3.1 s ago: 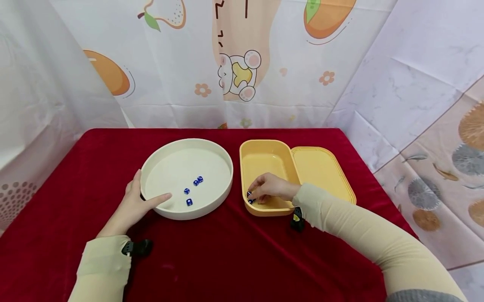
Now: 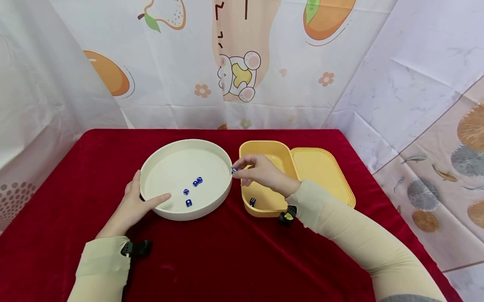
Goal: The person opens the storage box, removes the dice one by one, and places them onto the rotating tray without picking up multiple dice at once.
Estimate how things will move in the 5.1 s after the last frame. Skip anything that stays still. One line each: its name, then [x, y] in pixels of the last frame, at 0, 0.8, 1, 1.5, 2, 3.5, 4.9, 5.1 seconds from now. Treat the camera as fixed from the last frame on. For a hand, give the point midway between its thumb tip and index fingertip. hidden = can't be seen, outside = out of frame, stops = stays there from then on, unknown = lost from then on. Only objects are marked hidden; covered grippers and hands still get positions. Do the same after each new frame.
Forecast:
blue die with white pips: [234, 170] [211, 178] [208, 180] [204, 186] [202, 190] [204, 196] stops
right hand: [230, 174] [206, 182] [203, 185] [200, 191] [198, 194] [207, 183] [244, 177] [246, 178]

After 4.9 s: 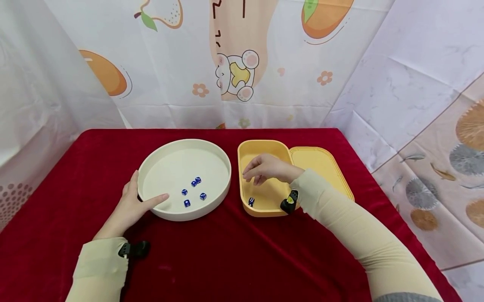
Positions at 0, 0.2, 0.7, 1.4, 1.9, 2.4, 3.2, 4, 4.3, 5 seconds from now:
blue die with white pips: [252, 200] [252, 200] [252, 200] [252, 200] [250, 200] [249, 199] [248, 191] [243, 169] [238, 162] [223, 159]
right hand: [242, 177] [245, 178] [248, 185] [246, 198] [247, 201] [248, 203] [247, 196] [241, 172] [236, 166] [221, 161]

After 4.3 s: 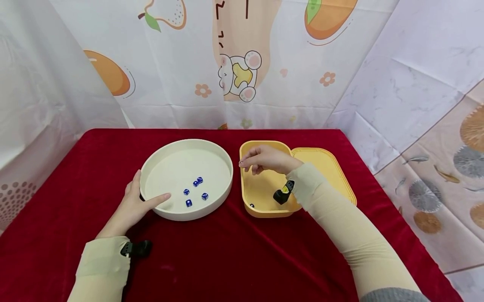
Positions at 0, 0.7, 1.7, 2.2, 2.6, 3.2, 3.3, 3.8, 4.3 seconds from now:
blue die with white pips: [240, 163] [226, 159] [221, 167] [221, 168] [221, 169] [224, 182] stops
right hand: [238, 167] [223, 161] [218, 171] [218, 173] [218, 174] [219, 171] [219, 170] [229, 171] [244, 177]

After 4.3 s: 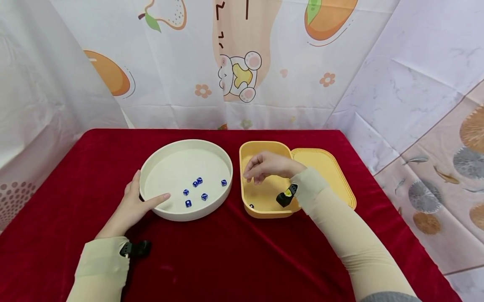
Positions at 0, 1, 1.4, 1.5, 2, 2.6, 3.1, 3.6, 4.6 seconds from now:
blue die with white pips: [252, 206] [252, 206] [252, 206] [252, 206] [252, 206] [252, 206] [250, 204] [252, 205] [243, 180]
right hand: [244, 178] [248, 200] [248, 203] [248, 204] [251, 208] [253, 210] [251, 209] [252, 211] [243, 184]

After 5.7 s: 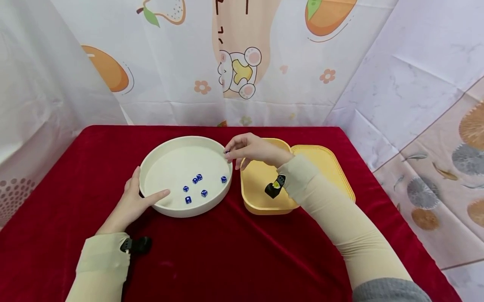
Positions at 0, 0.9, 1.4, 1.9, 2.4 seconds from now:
blue die with white pips: [225, 153] [209, 155] [206, 163] [207, 167] [208, 168]
right hand: [223, 156] [205, 157] [201, 164] [201, 169] [203, 170]

